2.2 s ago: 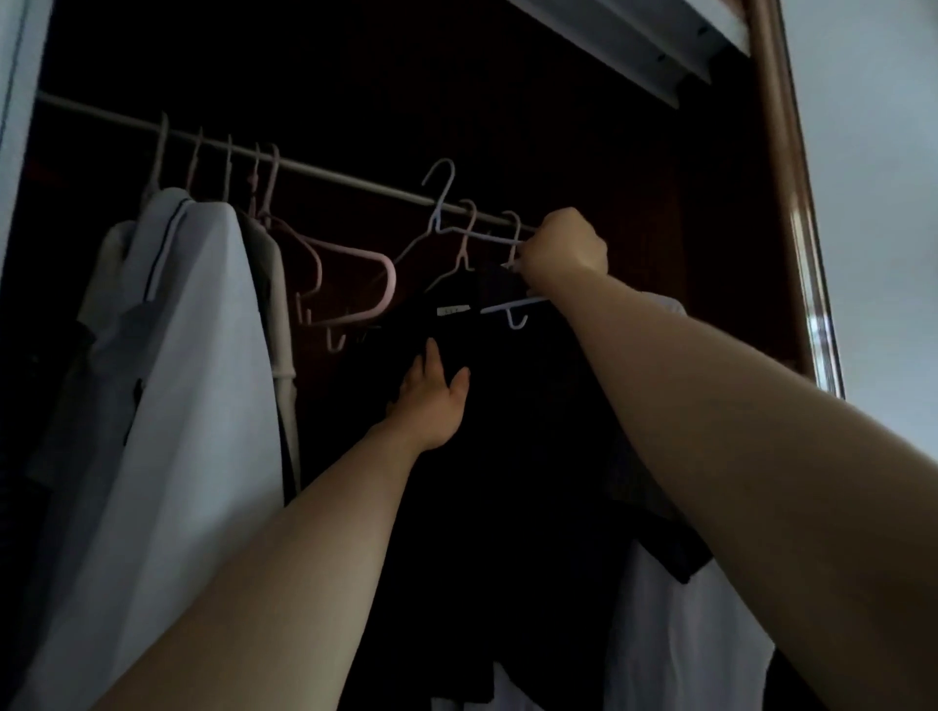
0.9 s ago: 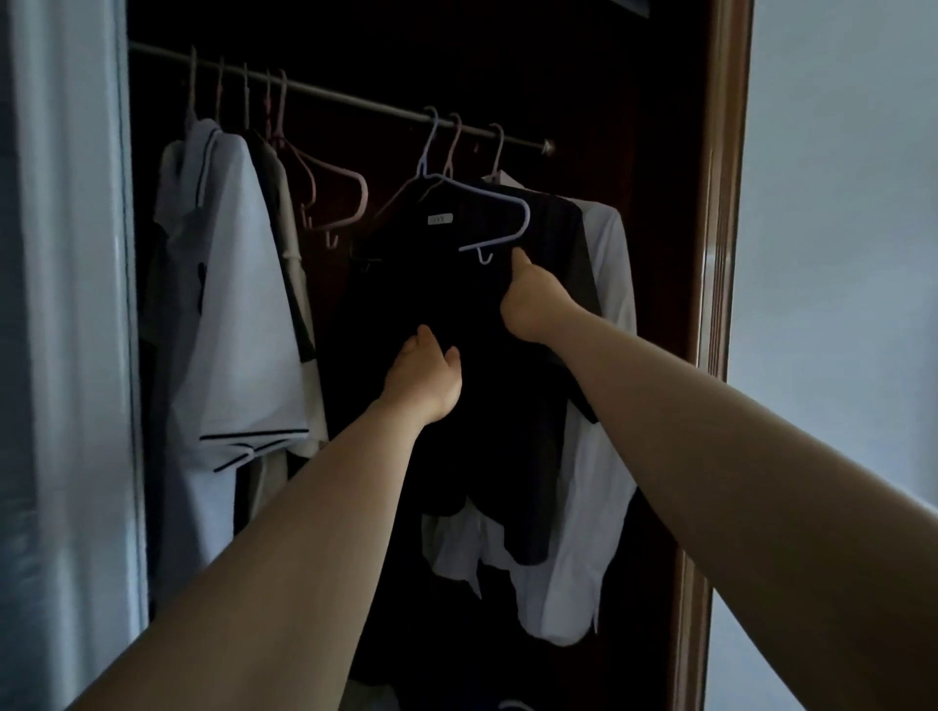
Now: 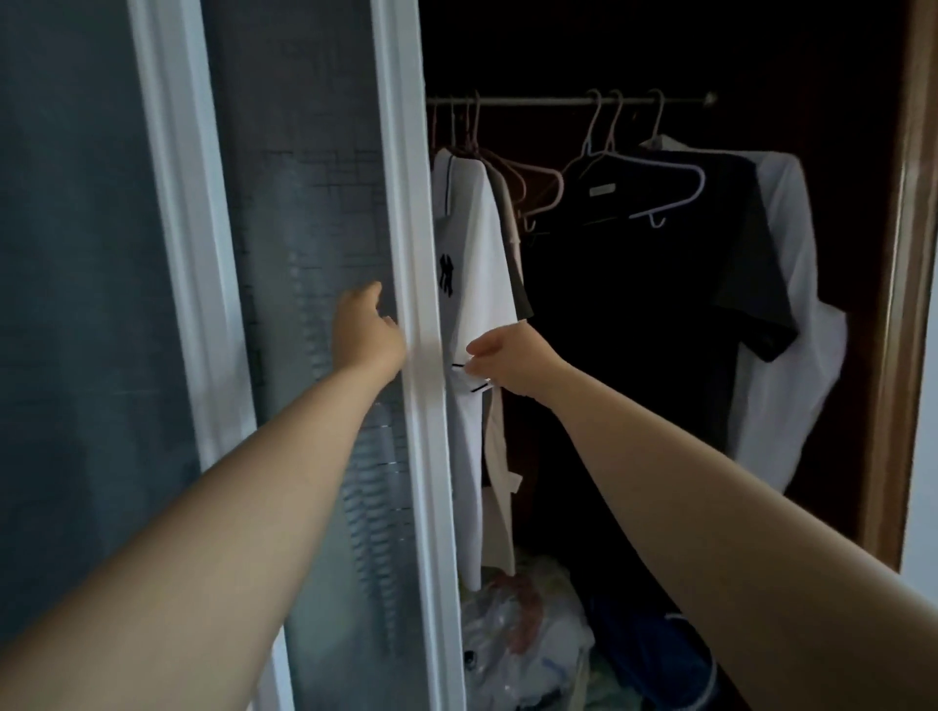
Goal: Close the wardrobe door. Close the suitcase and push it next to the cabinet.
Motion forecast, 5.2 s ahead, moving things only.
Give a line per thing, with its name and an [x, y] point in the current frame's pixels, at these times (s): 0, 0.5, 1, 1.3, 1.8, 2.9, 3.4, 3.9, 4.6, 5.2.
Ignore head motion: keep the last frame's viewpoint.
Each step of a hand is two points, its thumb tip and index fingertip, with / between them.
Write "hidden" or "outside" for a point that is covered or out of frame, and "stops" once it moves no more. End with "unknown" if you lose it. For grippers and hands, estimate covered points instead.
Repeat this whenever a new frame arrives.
sliding glass wardrobe door with white frame: [337, 367] [361, 355] [382, 334] [408, 324] [486, 308] [538, 344] outside stops
left hand: [379, 318]/[375, 284] [402, 337]/[408, 299] [491, 334]/[519, 300] [565, 325]/[595, 312] [684, 325]/[712, 295] [773, 327]/[770, 288] [873, 467]/[862, 427] outside outside outside
right hand: [467, 366]/[471, 353] [445, 410]/[444, 403] [537, 405]/[528, 400] [606, 397]/[607, 399] [698, 379]/[735, 377] [787, 386]/[799, 391] outside outside outside outside

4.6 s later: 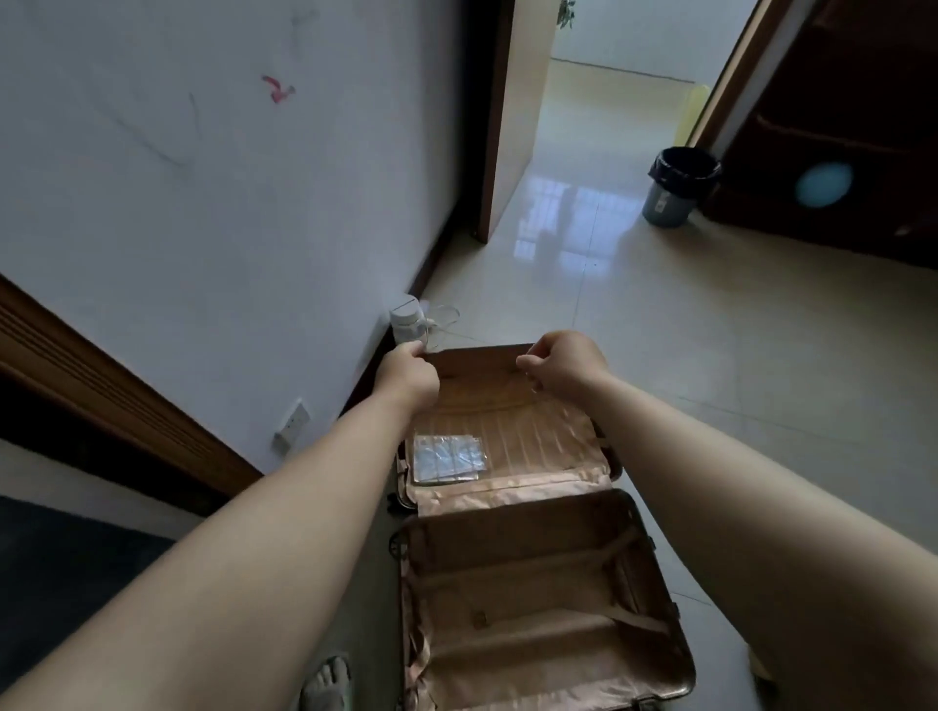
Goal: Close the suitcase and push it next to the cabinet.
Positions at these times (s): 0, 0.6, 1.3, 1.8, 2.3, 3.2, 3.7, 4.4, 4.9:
ribbed bronze hard-shell suitcase: [528, 513] [528, 513] [528, 513] [528, 513] [515, 470] [546, 526] [567, 606] [545, 641] [542, 649]
left hand: [420, 371]/[425, 349] [405, 373]/[403, 366] [395, 386]/[398, 386] [393, 379]/[394, 377] [385, 380]/[388, 368] [416, 512]/[372, 499] [446, 676]/[398, 645] outside outside
right hand: [517, 357]/[525, 367] [446, 367]/[446, 372] [423, 378]/[423, 379] [432, 346]/[440, 360] [444, 348]/[442, 344] [463, 524]/[456, 519] [481, 695]/[476, 670] outside outside

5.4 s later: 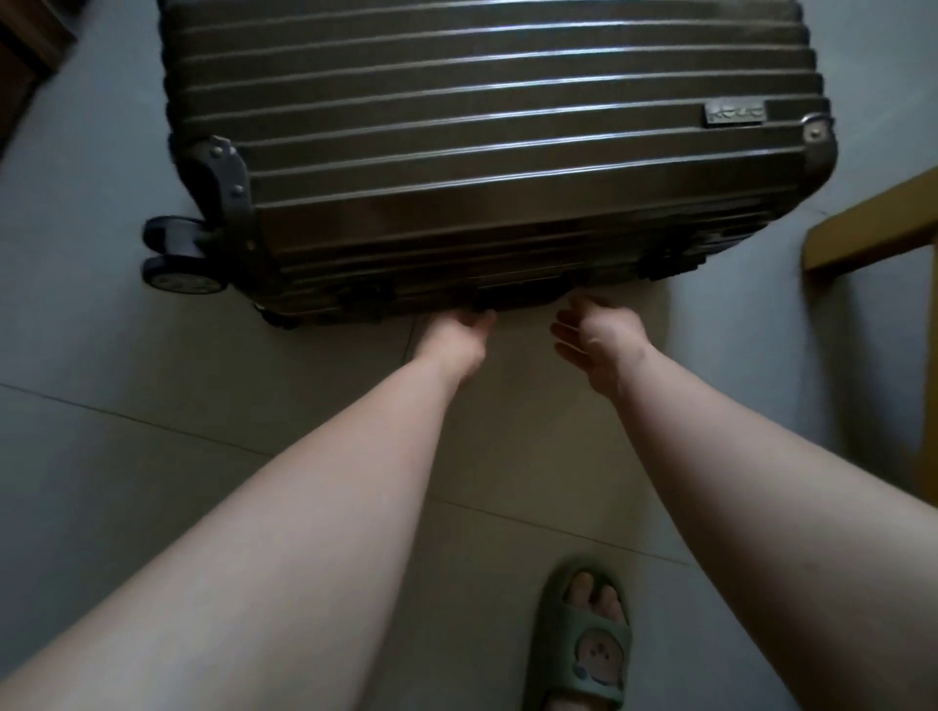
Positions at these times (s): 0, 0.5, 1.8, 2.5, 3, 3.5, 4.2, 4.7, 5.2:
left hand: [494, 310]/[472, 321] [570, 283]/[562, 300] [696, 206]/[749, 130] [672, 213]/[718, 146] [679, 213]/[724, 142] [672, 209]/[715, 142] [665, 209]/[719, 130] [411, 247]/[417, 142] [328, 280]/[313, 186]
right hand: [571, 300]/[562, 301] [631, 275]/[627, 282] [683, 250]/[666, 258] [682, 243]/[659, 259] [676, 249]/[660, 248] [674, 242]/[654, 243] [626, 255]/[614, 269] [443, 265]/[444, 286] [366, 294]/[346, 313]

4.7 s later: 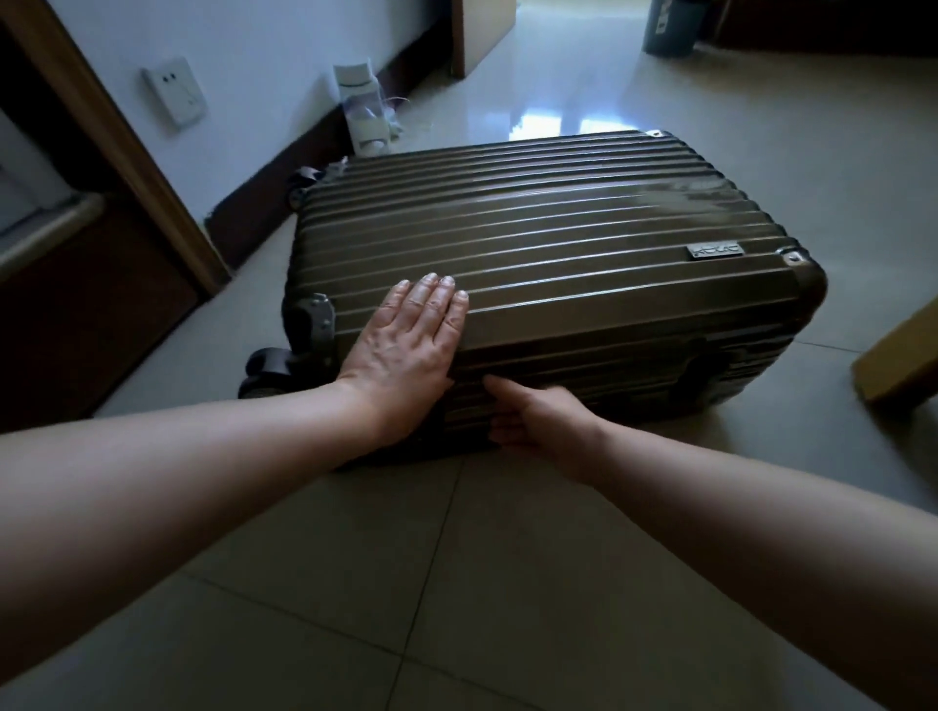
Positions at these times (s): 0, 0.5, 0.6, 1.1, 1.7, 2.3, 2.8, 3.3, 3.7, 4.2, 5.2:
left hand: [456, 358]/[461, 276] [384, 399]/[381, 320] [386, 398]/[382, 320] [387, 393]/[380, 318] [388, 391]/[378, 318] [387, 391]/[377, 320] [388, 392]/[377, 317] [405, 412]/[374, 315] [409, 407]/[374, 317] [403, 401]/[373, 314] [401, 397]/[373, 314]
right hand: [484, 379]/[487, 405] [416, 416]/[397, 435] [419, 416]/[406, 422] [412, 410]/[408, 418] [406, 415]/[409, 434] [405, 422]/[411, 419] [406, 421]/[413, 415] [401, 410]/[401, 423] [403, 410]/[405, 412] stops

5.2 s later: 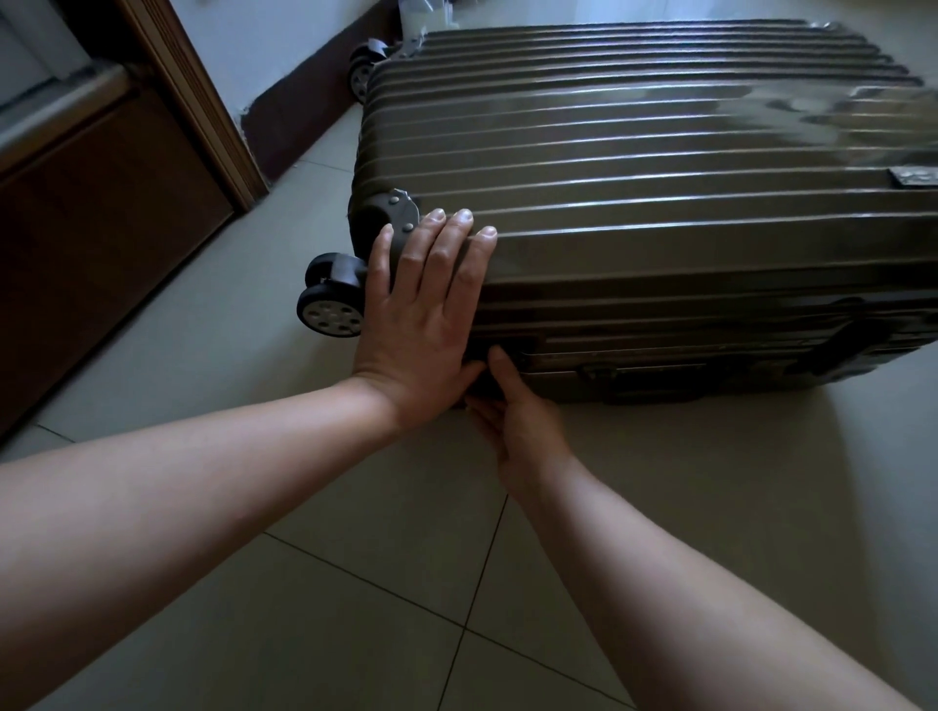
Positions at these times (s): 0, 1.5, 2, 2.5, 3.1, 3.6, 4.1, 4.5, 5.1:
left hand: [491, 341]/[473, 230] [482, 349]/[497, 375] [483, 350]/[491, 361] [486, 350]/[490, 354] [487, 356]/[498, 366] [758, 172]/[750, 182] [780, 212]/[734, 149] [746, 235]/[711, 171] outside
right hand: [484, 352]/[478, 363] [509, 355]/[508, 395] [520, 292]/[527, 207] [514, 295]/[529, 194] [515, 293]/[526, 181] [794, 218]/[771, 180] [869, 252]/[892, 182] [885, 271]/[869, 237] outside

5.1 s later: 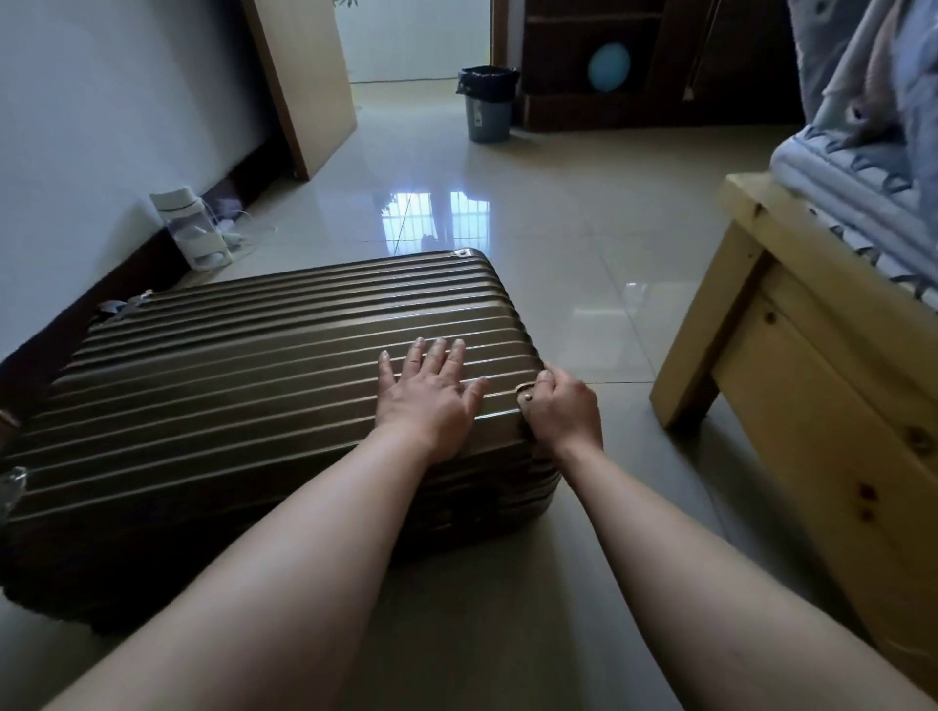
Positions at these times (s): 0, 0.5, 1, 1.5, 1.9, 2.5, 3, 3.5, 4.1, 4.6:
ribbed bronze hard-shell suitcase: [278, 418] [278, 418] [278, 418] [278, 418] [306, 409] [210, 376] [57, 319] [52, 259] [217, 244] [287, 257]
left hand: [479, 373]/[457, 334] [547, 367]/[517, 324] [551, 370]/[530, 325] [550, 368]/[527, 324] [546, 367]/[521, 320] [331, 212]/[270, 144] outside outside outside outside
right hand: [544, 371]/[531, 388] [547, 410]/[537, 417] [532, 419]/[521, 413] [539, 424]/[537, 402] [548, 421]/[539, 396] [411, 266]/[396, 228] [95, 71]/outside outside outside outside

